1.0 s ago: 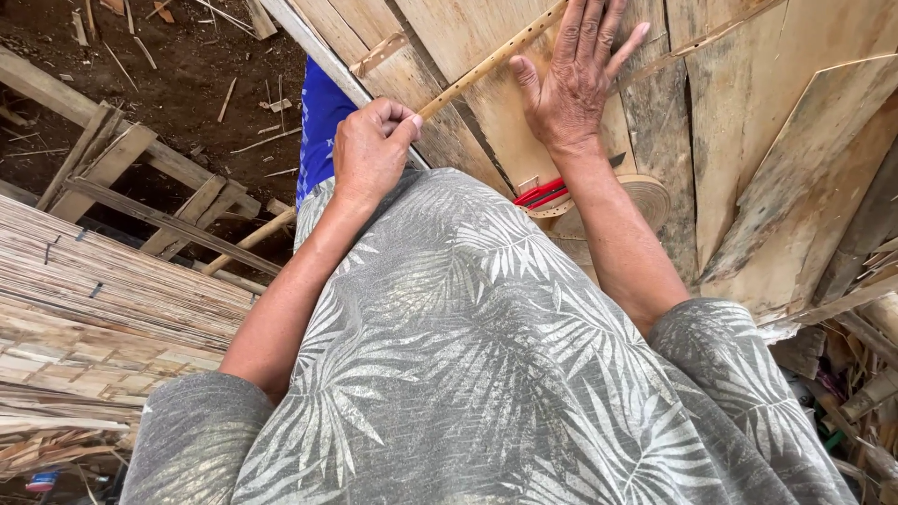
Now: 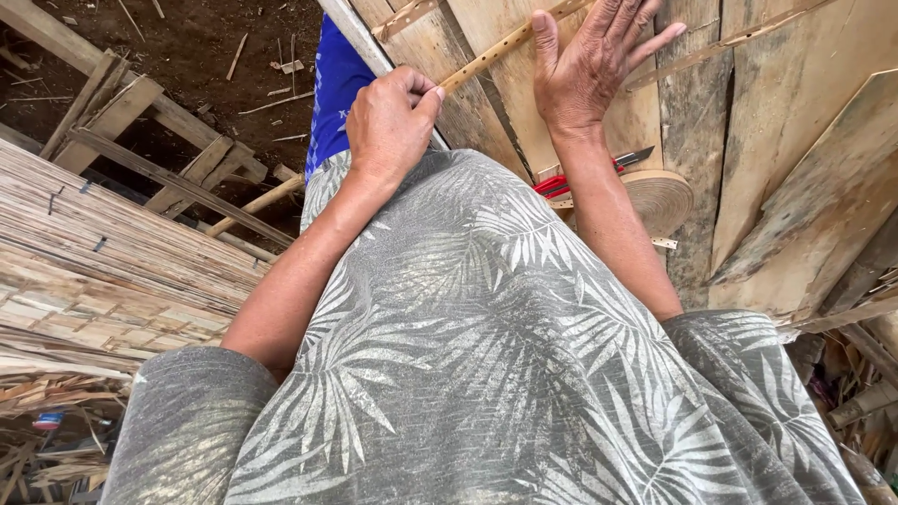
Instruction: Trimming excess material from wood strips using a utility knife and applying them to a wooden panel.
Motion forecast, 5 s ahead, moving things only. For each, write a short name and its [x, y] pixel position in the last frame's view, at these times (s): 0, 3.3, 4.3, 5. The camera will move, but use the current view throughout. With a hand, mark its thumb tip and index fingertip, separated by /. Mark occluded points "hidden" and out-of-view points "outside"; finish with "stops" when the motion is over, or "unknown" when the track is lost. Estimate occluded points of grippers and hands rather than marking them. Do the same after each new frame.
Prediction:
perforated brown tape strip: [502, 49] [442, 52] outside outside
left hand: [437, 91]/[436, 104] [398, 48]/[452, 29] [425, 42]/[452, 12] [409, 35]/[455, 16]

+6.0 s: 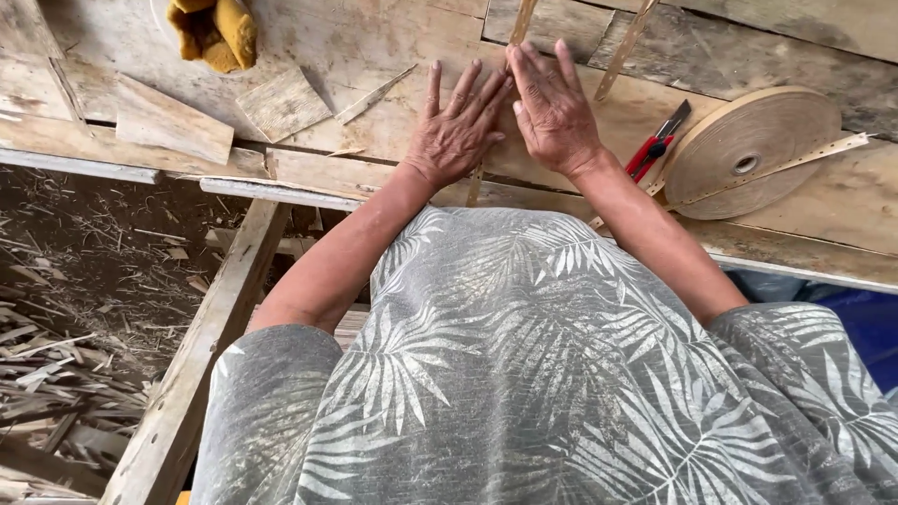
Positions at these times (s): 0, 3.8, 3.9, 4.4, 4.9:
left hand: [508, 133]/[512, 83] [516, 62]/[524, 18] [517, 60]/[525, 17] [517, 63]/[522, 23] [520, 59]/[514, 14]

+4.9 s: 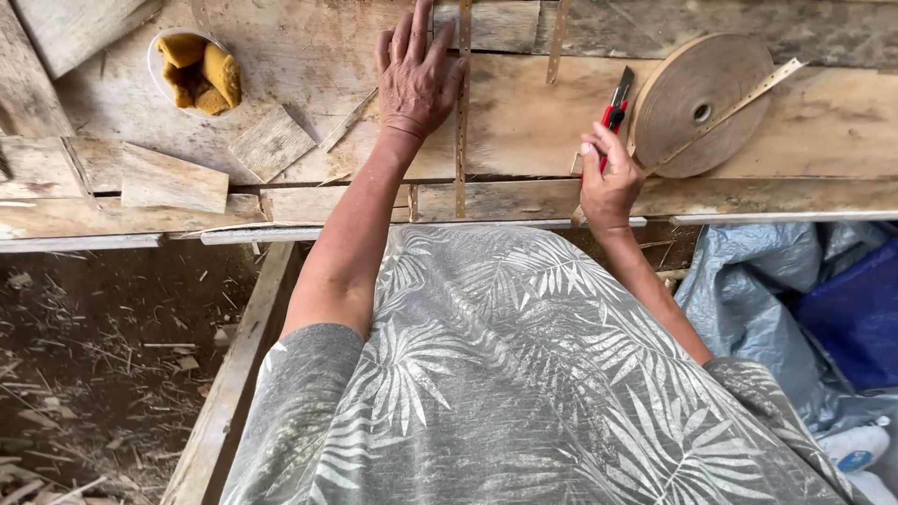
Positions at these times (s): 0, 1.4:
left hand: [464, 59]/[450, 23] [535, 148]/[554, 125]
right hand: [588, 144]/[597, 124] [708, 127]/[750, 114]

